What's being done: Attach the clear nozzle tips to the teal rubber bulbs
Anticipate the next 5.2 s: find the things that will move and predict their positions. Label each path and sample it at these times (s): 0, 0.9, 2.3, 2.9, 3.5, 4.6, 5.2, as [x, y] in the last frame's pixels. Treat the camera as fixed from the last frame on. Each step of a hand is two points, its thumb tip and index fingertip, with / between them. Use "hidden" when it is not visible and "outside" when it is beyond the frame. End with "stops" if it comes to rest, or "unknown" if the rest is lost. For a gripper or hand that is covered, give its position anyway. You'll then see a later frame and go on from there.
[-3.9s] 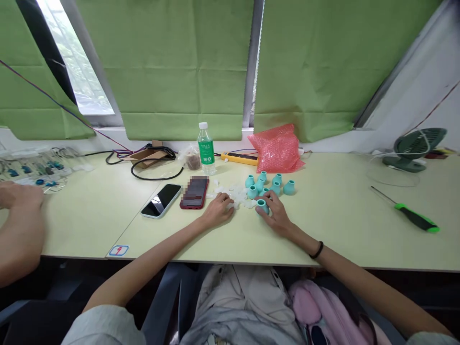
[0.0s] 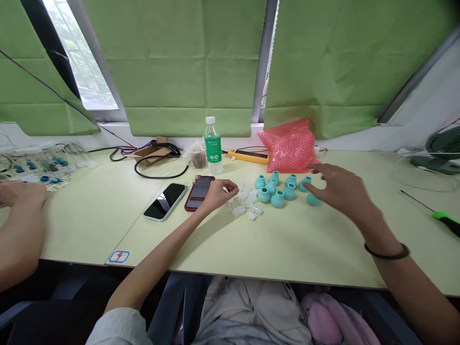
clear nozzle base: hidden [257, 212] [259, 209] [259, 210] [255, 211] [257, 211] [253, 202]
left hand: [237, 190]/[238, 191] [245, 199]/[247, 199] [251, 207]/[253, 205] [252, 208]/[256, 203] [254, 212]/[257, 210] [252, 208]/[253, 215] [249, 204]/[251, 201]
right hand: [303, 189]/[301, 175] [259, 216]/[254, 213] [260, 216]/[257, 207] [260, 216]/[257, 210] [260, 218]/[256, 212] [260, 216]/[256, 206] [275, 193]/[283, 184]

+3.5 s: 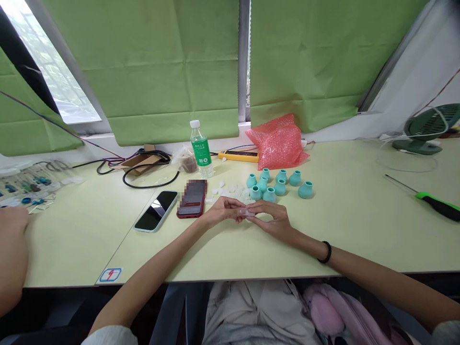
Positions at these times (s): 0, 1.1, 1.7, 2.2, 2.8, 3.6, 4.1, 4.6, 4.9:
teal rubber bulb: [270, 196] [270, 196] [269, 196] [268, 196] [262, 213] [263, 216] [272, 203] [268, 203] [268, 204]
clear nozzle base: [247, 212] [248, 212] [243, 203] [246, 205] [249, 208] [250, 216] [259, 195] [252, 201] [252, 200]
left hand: [245, 213]/[249, 210] [243, 209]/[245, 215] [239, 205]/[241, 202] [242, 203]/[248, 202] [248, 212]/[250, 208] [254, 220]/[260, 214] [251, 218]/[250, 211] [241, 196]/[244, 193] [241, 197]/[244, 194]
right hand: [251, 218]/[247, 213] [251, 217]/[246, 207] [265, 191]/[272, 181] [263, 198]/[265, 189] [259, 213]/[256, 210] [259, 228]/[256, 226] [263, 196]/[261, 201] [257, 208]/[256, 200] [255, 208]/[255, 199]

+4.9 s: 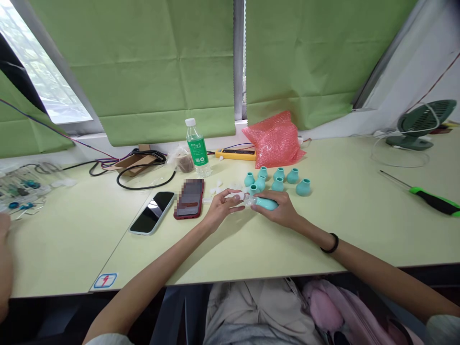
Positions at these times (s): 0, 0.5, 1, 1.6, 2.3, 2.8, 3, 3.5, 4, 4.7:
teal rubber bulb: [267, 203] [265, 207] [266, 208] [262, 209] [265, 219] [263, 221] [264, 218] [266, 229] [321, 169] [325, 178]
clear nozzle base: [250, 199] [250, 202] [251, 203] [248, 204] [249, 207] [247, 207] [249, 207] [254, 213] [327, 154] [331, 168]
translucent nozzle tip: [239, 196] [242, 199] [243, 199] [241, 199] [243, 202] [241, 202] [243, 203] [249, 205] [331, 145] [335, 162]
left hand: [240, 197]/[243, 194] [240, 198]/[241, 198] [242, 201]/[241, 199] [238, 197]/[240, 200] [240, 201]/[240, 204] [239, 201]/[241, 206] [242, 203]/[247, 204] [248, 206]/[256, 204] [239, 207]/[241, 203] [230, 212]/[232, 214]
right hand: [254, 208]/[253, 199] [253, 211]/[253, 201] [254, 211]/[253, 202] [250, 209]/[247, 208] [252, 207]/[252, 218] [251, 208]/[251, 219] [252, 215]/[251, 218] [256, 216]/[248, 217] [321, 162]/[322, 154] [325, 174]/[339, 161]

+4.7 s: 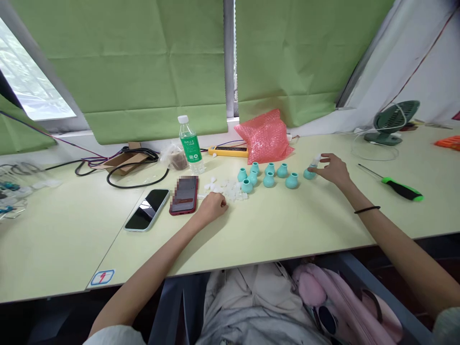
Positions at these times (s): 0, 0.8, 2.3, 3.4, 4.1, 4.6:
left hand: [224, 206]/[226, 209] [233, 206]/[235, 201] [240, 206]/[242, 200] [235, 199]/[239, 194] [237, 204]/[242, 197] [239, 207]/[244, 197]
right hand: [310, 168]/[321, 157] [245, 201]/[242, 195] [242, 206]/[238, 198] stops

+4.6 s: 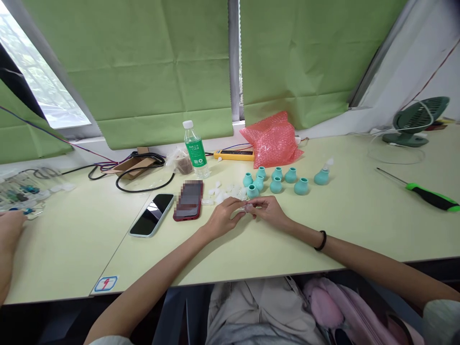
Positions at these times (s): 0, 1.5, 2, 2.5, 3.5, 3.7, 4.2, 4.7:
teal rubber bulb: [252, 192] [252, 192] [252, 192] [258, 194] [258, 209] [257, 208] [259, 207] [258, 215]
clear nozzle base: [248, 208] [244, 207] [237, 206] [236, 201] [243, 209] [243, 210] [244, 208] [244, 215]
left hand: [245, 213]/[250, 203] [245, 219]/[246, 204] [242, 209]/[241, 203] [240, 207]/[240, 196] [246, 214]/[246, 204] [246, 214]/[247, 205] [245, 214]/[245, 205] [247, 218]/[242, 221]
right hand: [247, 211]/[244, 206] [248, 214]/[245, 204] [253, 202]/[256, 183] [256, 198]/[257, 190] [254, 212]/[249, 206] [250, 215]/[248, 210] [251, 216]/[251, 211] [255, 218]/[253, 217]

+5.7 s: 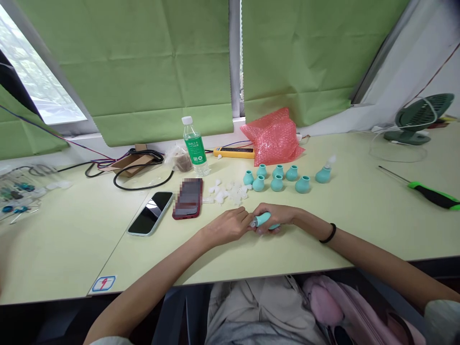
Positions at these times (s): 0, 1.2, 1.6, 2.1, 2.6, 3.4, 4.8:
teal rubber bulb: [264, 219] [264, 200] [264, 200] [261, 203] [259, 208] [260, 206] [256, 216]
clear nozzle base: [253, 223] [253, 195] [254, 196] [249, 202] [246, 206] stops
translucent nozzle tip: hidden hidden [217, 193] [220, 196] [238, 204] [240, 206] [238, 199]
left hand: [255, 228]/[249, 224] [230, 209]/[231, 201] [224, 198]/[224, 193] [230, 201]/[230, 194] [237, 207]/[240, 203] [239, 208]/[243, 204] [236, 195]/[239, 201]
right hand: [259, 234]/[256, 231] [254, 202]/[254, 204] [254, 202]/[252, 203] [251, 210]/[248, 204] [248, 212]/[245, 204] [248, 213]/[245, 210] [246, 200]/[242, 210]

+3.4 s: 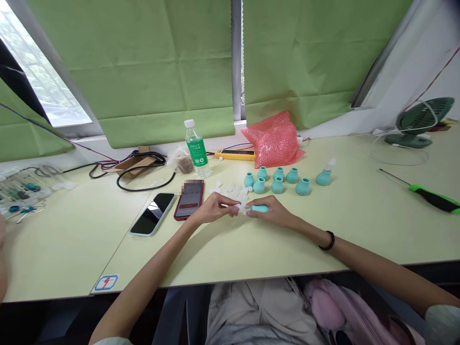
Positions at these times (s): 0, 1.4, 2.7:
teal rubber bulb: [260, 208] [257, 218] [327, 182]
clear nozzle base: [247, 208] [243, 206] [336, 171]
translucent nozzle tip: [241, 208] [238, 201] [344, 167]
left hand: [240, 210]/[244, 206] [237, 197]/[240, 202] [233, 210]/[236, 204]
right hand: [249, 214]/[246, 212] [247, 202]/[243, 211] [331, 174]/[341, 177]

